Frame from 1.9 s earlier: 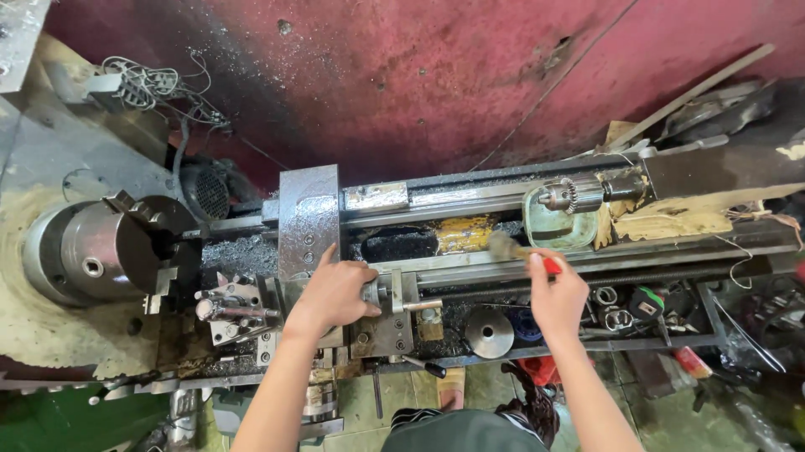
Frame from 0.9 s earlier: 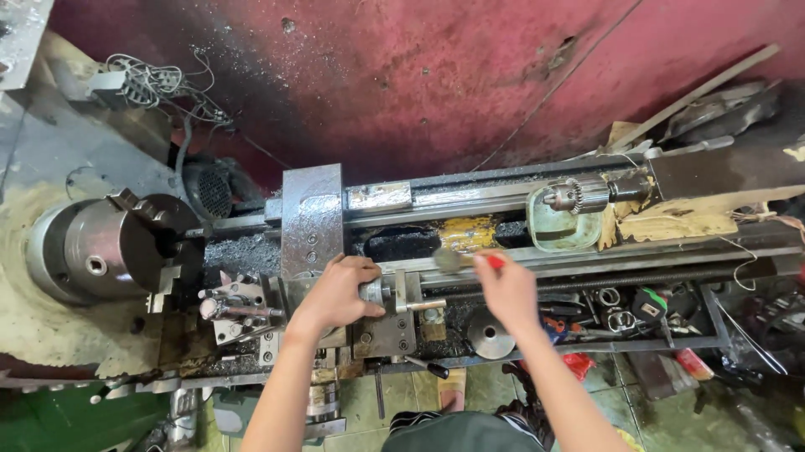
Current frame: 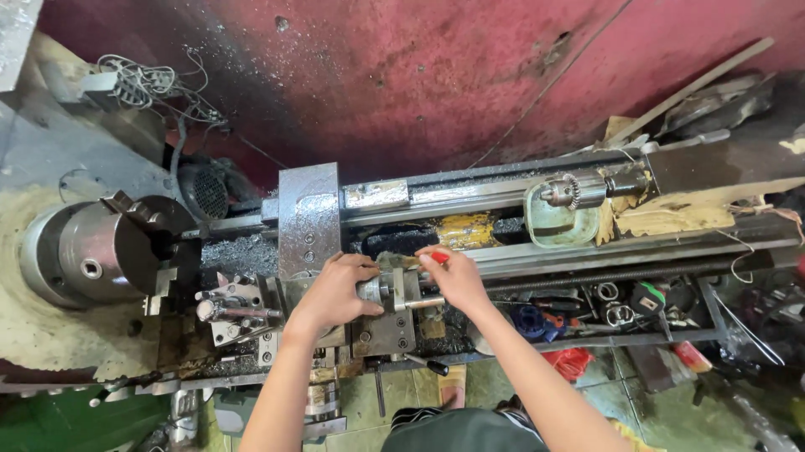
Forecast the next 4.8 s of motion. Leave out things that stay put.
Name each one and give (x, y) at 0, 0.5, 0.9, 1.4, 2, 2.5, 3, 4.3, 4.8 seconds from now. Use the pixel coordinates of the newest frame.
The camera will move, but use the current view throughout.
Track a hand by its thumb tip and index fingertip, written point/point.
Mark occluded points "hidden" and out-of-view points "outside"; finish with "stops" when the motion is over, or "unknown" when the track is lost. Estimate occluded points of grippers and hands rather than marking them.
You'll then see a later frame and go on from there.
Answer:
small red-handled brush: (414, 260) (512, 258) (516, 264) (417, 259) (455, 263) (518, 257) (457, 265) (482, 262) (505, 263)
right hand: (424, 259)/(415, 256) (520, 258)/(517, 257) (519, 267)/(522, 269) (427, 261)/(419, 257) (463, 272)/(458, 268) (523, 265)/(521, 263) (467, 266)/(457, 266) (491, 268)/(484, 262) (501, 266)/(505, 266)

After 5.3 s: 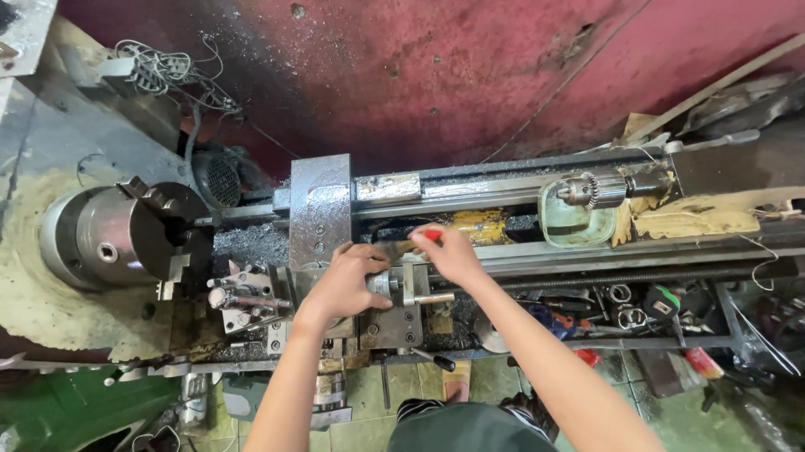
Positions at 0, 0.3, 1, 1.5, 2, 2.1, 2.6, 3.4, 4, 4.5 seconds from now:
small red-handled brush: (410, 242) (448, 245) (514, 238) (557, 256) (456, 258) (447, 245) (481, 252) (537, 247) (459, 254) (494, 253)
right hand: (413, 240)/(409, 239) (451, 242)/(452, 243) (514, 235)/(517, 234) (563, 261)/(558, 259) (458, 258)/(456, 258) (446, 246)/(444, 244) (483, 252)/(482, 250) (538, 248)/(541, 247) (462, 254)/(456, 257) (495, 253)/(492, 253)

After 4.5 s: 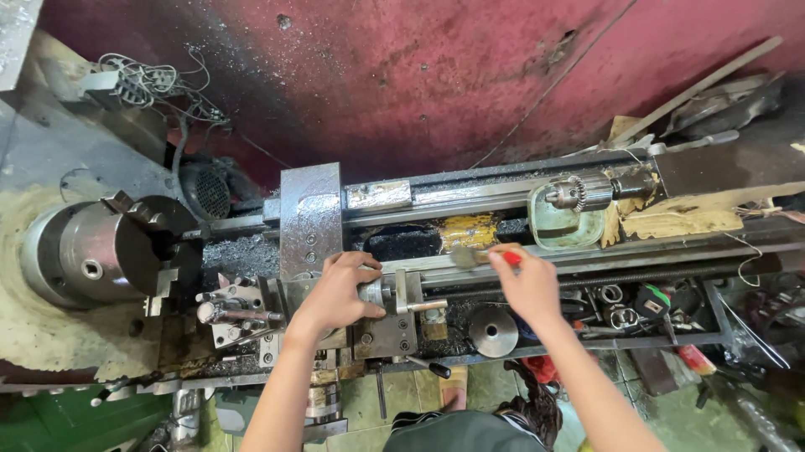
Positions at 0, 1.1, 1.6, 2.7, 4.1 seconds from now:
small red-handled brush: (485, 257) (433, 256) (490, 250) (448, 266) (555, 258)
right hand: (487, 257)/(484, 257) (437, 261)/(432, 259) (491, 251)/(491, 247) (446, 269)/(446, 269) (560, 262)/(559, 262)

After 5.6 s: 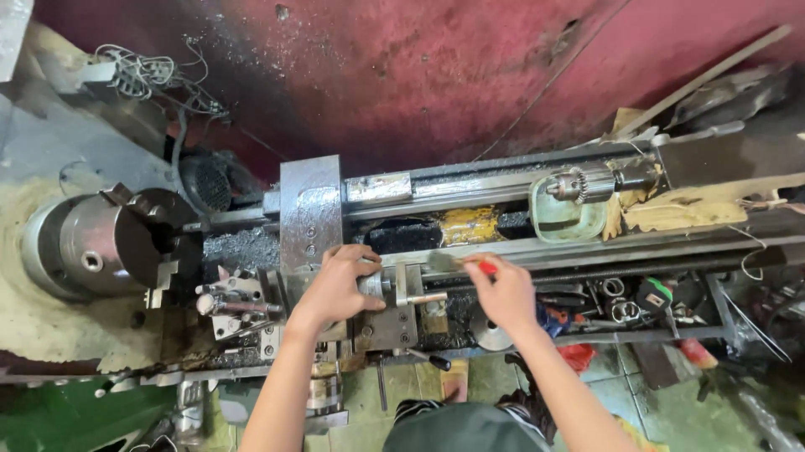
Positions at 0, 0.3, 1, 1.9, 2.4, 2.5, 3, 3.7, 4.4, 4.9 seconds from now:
small red-handled brush: (462, 264) (525, 247) (443, 257) (533, 254) (470, 259) (443, 253) (463, 250) (515, 242) (531, 255) (452, 264)
right hand: (464, 268)/(461, 266) (526, 251)/(526, 250) (447, 262)/(443, 260) (534, 257)/(533, 256) (468, 259)/(472, 256) (445, 248)/(445, 248) (465, 248)/(464, 250) (516, 247)/(513, 243) (531, 262)/(532, 260) (456, 270)/(452, 267)

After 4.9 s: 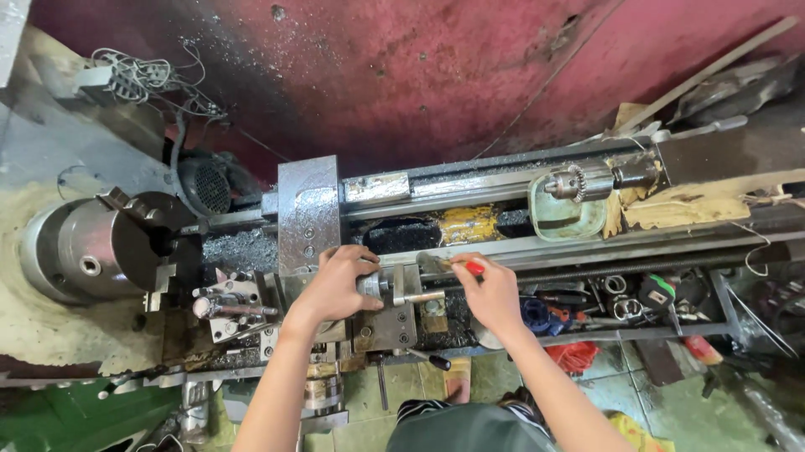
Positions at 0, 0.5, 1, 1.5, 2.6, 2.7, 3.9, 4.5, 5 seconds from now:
small red-handled brush: (450, 264) (547, 259) (443, 253) (463, 251) (529, 257) (507, 259) (483, 253) (495, 258) (497, 266)
right hand: (454, 269)/(450, 266) (546, 261)/(548, 260) (447, 262)/(444, 255) (466, 250)/(466, 250) (526, 262)/(527, 262) (506, 264)/(506, 262) (488, 254)/(483, 253) (498, 262)/(496, 261) (498, 268)/(495, 268)

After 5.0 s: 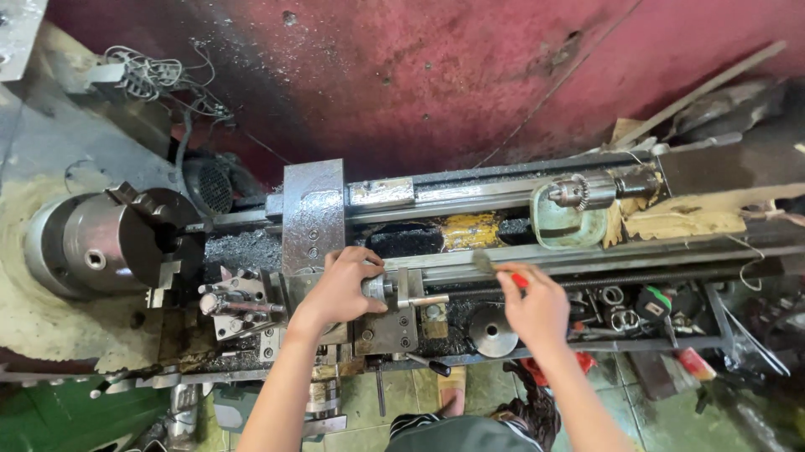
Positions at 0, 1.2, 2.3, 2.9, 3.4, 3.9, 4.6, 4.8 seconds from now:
small red-handled brush: (501, 271) (488, 266) (431, 256) (497, 259) (504, 264) (511, 261) (476, 259) (532, 259)
right hand: (501, 273)/(499, 273) (490, 270)/(488, 267) (434, 258)/(431, 257) (495, 259)/(499, 257) (504, 269)/(501, 270) (510, 264)/(516, 264) (480, 259)/(476, 258) (534, 263)/(534, 260)

